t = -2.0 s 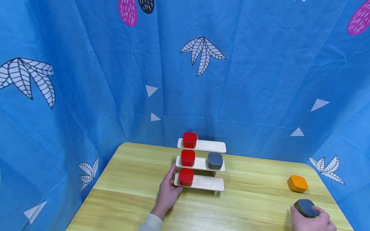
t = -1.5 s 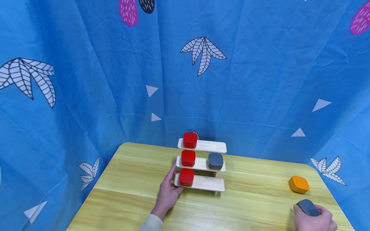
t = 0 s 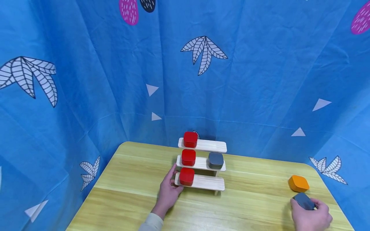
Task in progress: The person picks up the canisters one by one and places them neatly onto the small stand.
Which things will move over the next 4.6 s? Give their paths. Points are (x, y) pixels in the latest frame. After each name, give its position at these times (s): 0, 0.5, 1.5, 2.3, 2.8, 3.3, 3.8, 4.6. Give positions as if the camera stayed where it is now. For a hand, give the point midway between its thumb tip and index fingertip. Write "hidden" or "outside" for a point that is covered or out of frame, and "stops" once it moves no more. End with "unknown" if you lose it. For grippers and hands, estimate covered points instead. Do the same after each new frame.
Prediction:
dark gray square canister: (304, 201) (299, 196) (290, 184) (282, 176) (275, 171) (268, 167) (262, 163) (253, 156)
right hand: (302, 201) (297, 194) (290, 181) (281, 174) (275, 169) (268, 164) (264, 160) (254, 154)

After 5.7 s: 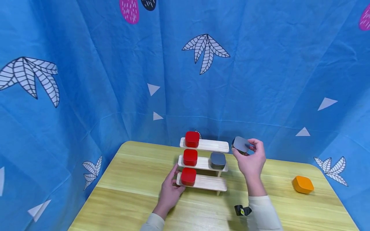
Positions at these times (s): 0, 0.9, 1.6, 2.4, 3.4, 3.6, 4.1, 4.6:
dark gray square canister: (241, 146) (227, 141) (221, 140) stops
right hand: (241, 144) (227, 141) (222, 139) (221, 140) (232, 146) (236, 148) (244, 152) (250, 155)

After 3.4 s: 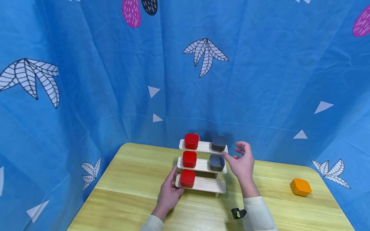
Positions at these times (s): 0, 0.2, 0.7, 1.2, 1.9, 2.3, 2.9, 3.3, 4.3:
right hand: (231, 148) (235, 150) (243, 154) (249, 157) (259, 161) (267, 165) (275, 170) (284, 174) (295, 181)

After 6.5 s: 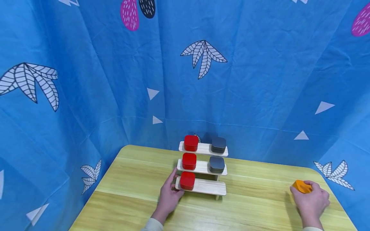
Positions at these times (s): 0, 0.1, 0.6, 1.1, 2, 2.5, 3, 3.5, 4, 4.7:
orange square canister: (302, 187) (302, 187) (303, 187) (302, 187) (302, 188) (302, 189) (300, 187) (297, 186) (294, 185) (286, 184)
right hand: (298, 184) (298, 184) (300, 184) (301, 185) (301, 187) (301, 187) (299, 185) (296, 184) (295, 183) (287, 183)

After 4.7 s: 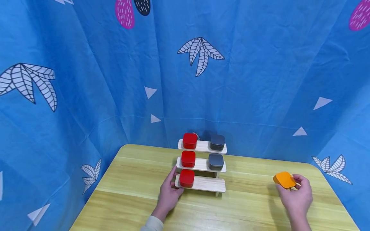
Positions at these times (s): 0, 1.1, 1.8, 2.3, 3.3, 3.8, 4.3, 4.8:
orange square canister: (284, 180) (268, 177) (260, 176) (255, 175) (239, 177) (233, 178) (229, 180) (224, 183)
right hand: (286, 179) (269, 176) (261, 176) (257, 175) (241, 176) (235, 178) (230, 180) (225, 182)

